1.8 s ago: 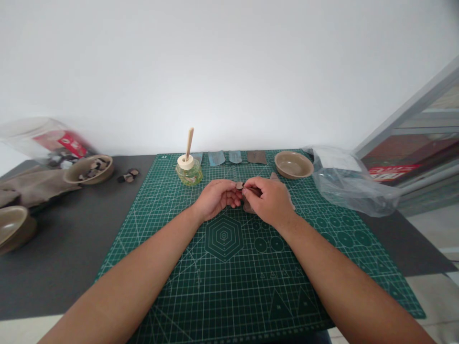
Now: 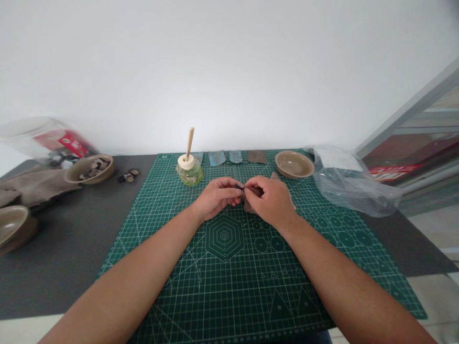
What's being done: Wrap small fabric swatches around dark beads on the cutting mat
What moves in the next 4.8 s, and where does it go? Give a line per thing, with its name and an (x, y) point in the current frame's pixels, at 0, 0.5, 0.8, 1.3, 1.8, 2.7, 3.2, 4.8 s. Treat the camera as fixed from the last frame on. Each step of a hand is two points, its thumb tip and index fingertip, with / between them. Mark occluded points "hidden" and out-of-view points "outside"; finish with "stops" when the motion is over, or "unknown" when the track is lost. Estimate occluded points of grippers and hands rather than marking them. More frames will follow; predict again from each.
dark flat bead: (242, 188) (242, 188) (241, 188) (241, 188) (239, 187) (301, 154) (293, 171) hidden
left hand: (243, 193)/(243, 188) (244, 193)/(241, 190) (245, 194)/(240, 191) (246, 194)/(241, 191) (244, 193)/(243, 186) (247, 196)/(247, 192) (246, 196)/(247, 193) (126, 185)/(121, 176)
right hand: (248, 189)/(245, 190) (249, 190)/(244, 190) (249, 189)/(244, 189) (249, 189)/(244, 189) (256, 188)/(248, 182) (297, 159)/(300, 160) (302, 165)/(305, 164) unknown

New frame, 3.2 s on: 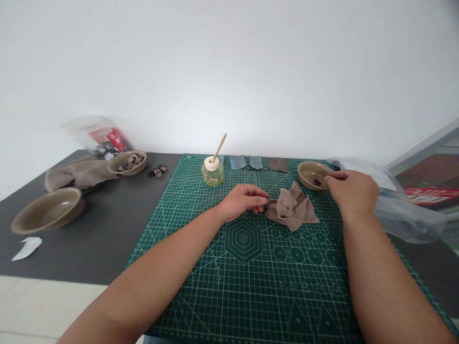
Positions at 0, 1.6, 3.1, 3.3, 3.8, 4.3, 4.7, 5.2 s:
dark flat bead: (151, 174) (149, 173) (259, 195) (260, 196) (261, 195) (262, 198) (262, 197) (260, 194)
left hand: (269, 202)/(269, 198) (156, 179)/(152, 170) (264, 202)/(259, 195) (263, 204)/(260, 195) (260, 203)/(262, 193) (261, 207)/(264, 200) (261, 204)/(261, 195) (261, 200)/(260, 192)

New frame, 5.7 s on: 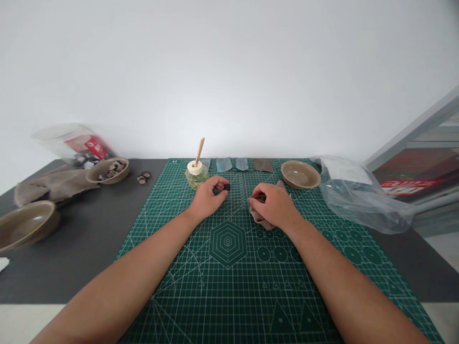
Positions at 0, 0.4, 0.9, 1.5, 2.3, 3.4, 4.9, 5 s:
dark flat bead: (226, 187) (222, 185) (213, 178) (194, 171) (237, 210) (237, 212) (230, 199) (231, 198)
glass jar with wooden stick: (196, 175) (193, 174) (185, 171) (173, 163) (174, 168) stops
crumpled taupe cloth: (267, 210) (267, 210) (267, 210) (267, 210) (278, 209) (323, 221) stops
brown square swatch: (263, 165) (263, 165) (263, 165) (263, 165) (263, 165) (257, 166) (250, 203) (250, 204)
left hand: (225, 191)/(228, 185) (221, 189)/(224, 183) (214, 182)/(214, 177) (196, 174)/(196, 170) (236, 215)/(240, 207) (234, 218)/(240, 212) (233, 204)/(232, 195) (233, 205)/(232, 195)
right hand: (252, 198)/(253, 199) (252, 199)/(254, 200) (253, 198)/(254, 200) (253, 198)/(255, 200) (256, 207)/(255, 208) (261, 171)/(257, 162) (245, 191)/(250, 195) (243, 194)/(247, 198)

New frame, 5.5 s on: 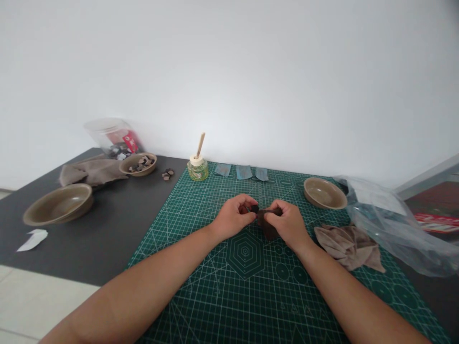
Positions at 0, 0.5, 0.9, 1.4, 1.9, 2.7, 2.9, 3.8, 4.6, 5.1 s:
dark flat bead: (255, 209) (256, 215) (257, 213) (256, 217) stops
left hand: (254, 216)/(257, 206) (254, 221)/(262, 215) (256, 219)/(261, 212) (255, 223)/(262, 219) (254, 223)/(264, 217) (252, 224)/(264, 220) stops
right hand: (267, 215)/(271, 219) (258, 219)/(267, 222) (264, 211)/(272, 216) (262, 214)/(269, 219) (260, 218)/(266, 221) stops

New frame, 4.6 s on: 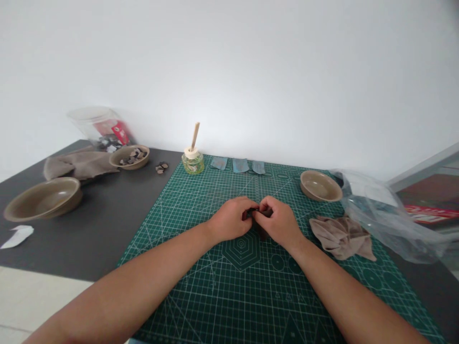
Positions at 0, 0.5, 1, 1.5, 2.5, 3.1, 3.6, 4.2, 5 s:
dark flat bead: (251, 212) (250, 211) (250, 211) (249, 212) (250, 208) (252, 204) (252, 204) (253, 203) (256, 203)
brown square swatch: (261, 222) (261, 218) (261, 216) (260, 216) (261, 214) (270, 218) (270, 219) (270, 217) (271, 213)
left hand: (248, 218)/(259, 216) (247, 218)/(259, 215) (246, 218)/(259, 215) (245, 218)/(259, 217) (245, 215)/(260, 210) (253, 210)/(256, 201) (252, 211)/(256, 201) (255, 209)/(256, 201) (258, 209)/(258, 202)
right hand: (256, 213)/(261, 215) (256, 212)/(260, 214) (256, 212)/(259, 215) (256, 212)/(259, 215) (258, 211)/(261, 213) (265, 204)/(271, 207) stops

